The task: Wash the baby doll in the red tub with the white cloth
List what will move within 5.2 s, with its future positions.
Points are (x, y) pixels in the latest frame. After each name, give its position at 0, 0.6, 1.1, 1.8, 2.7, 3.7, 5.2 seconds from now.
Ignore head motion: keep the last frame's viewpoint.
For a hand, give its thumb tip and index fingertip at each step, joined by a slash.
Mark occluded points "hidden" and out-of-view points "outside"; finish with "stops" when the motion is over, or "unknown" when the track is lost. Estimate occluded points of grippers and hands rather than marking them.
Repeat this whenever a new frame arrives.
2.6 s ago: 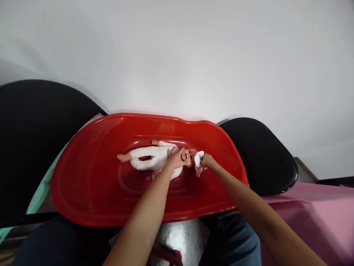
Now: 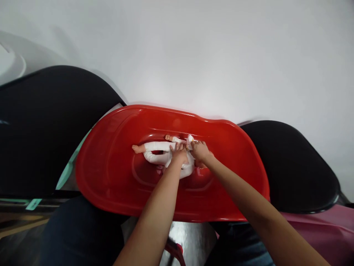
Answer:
white patterned washcloth: (190, 141) (192, 173) (219, 160) (190, 144) (183, 146) (181, 143) (183, 167)
left hand: (188, 163)/(187, 145) (187, 162)/(186, 143) (187, 163)/(186, 143) (187, 162)/(185, 143) (152, 155)/(151, 147) (147, 155)/(147, 147) (149, 156)/(149, 148)
right hand: (191, 148)/(191, 145) (198, 174)/(196, 174) (218, 155)/(220, 155) (198, 142)/(197, 138) (184, 145)/(186, 142) (183, 143)/(182, 138) (184, 172)/(179, 169)

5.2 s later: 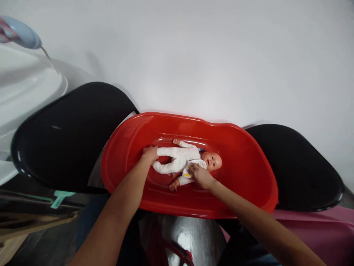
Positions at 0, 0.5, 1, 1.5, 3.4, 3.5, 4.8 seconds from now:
white patterned washcloth: (191, 169) (185, 158) (174, 152) (190, 145) (169, 147) (159, 149) (193, 158)
left hand: (159, 159)/(158, 151) (158, 160)/(158, 150) (155, 160)/(156, 151) (157, 160)/(156, 151) (157, 150)/(157, 146) (158, 150)/(157, 147) (162, 160)/(164, 156)
right hand: (193, 173)/(187, 171) (189, 161)/(185, 156) (177, 156)/(174, 153) (194, 147)/(193, 143) (170, 149)/(168, 145) (159, 150)/(157, 145) (198, 164)/(195, 159)

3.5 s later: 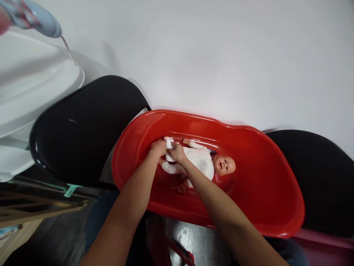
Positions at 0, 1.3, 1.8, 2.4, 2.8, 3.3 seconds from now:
white patterned washcloth: (169, 149) (204, 160) (200, 158) (167, 168) (177, 167) (196, 163)
left hand: (168, 150)/(166, 146) (171, 160)/(174, 156) unknown
right hand: (169, 150)/(167, 144) (209, 168)/(206, 162) (202, 166)/(200, 160) (167, 172)/(167, 162) (182, 170)/(177, 163) (199, 168)/(197, 160)

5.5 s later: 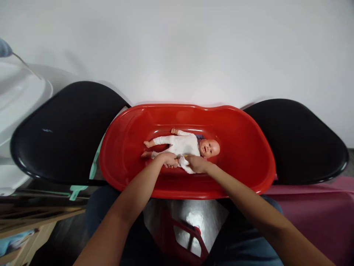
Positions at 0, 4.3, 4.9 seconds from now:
white patterned washcloth: (185, 164) (182, 132) (191, 158)
left hand: (177, 167)/(169, 165) (178, 155)/(181, 147) unknown
right hand: (188, 166)/(183, 162) (180, 135)/(183, 132) (193, 157)/(186, 155)

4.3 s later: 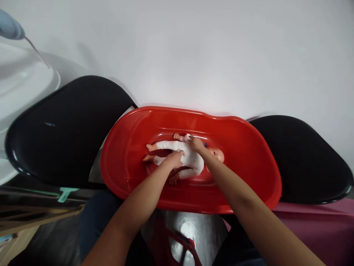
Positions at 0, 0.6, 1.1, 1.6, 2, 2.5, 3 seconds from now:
white patterned washcloth: (188, 138) (196, 167) (206, 185) (210, 183) stops
right hand: (185, 141)/(187, 138) (198, 166)/(191, 163) (201, 180)/(201, 180) (198, 174)/(191, 162) (196, 163)/(189, 156) (205, 162)/(203, 145) unknown

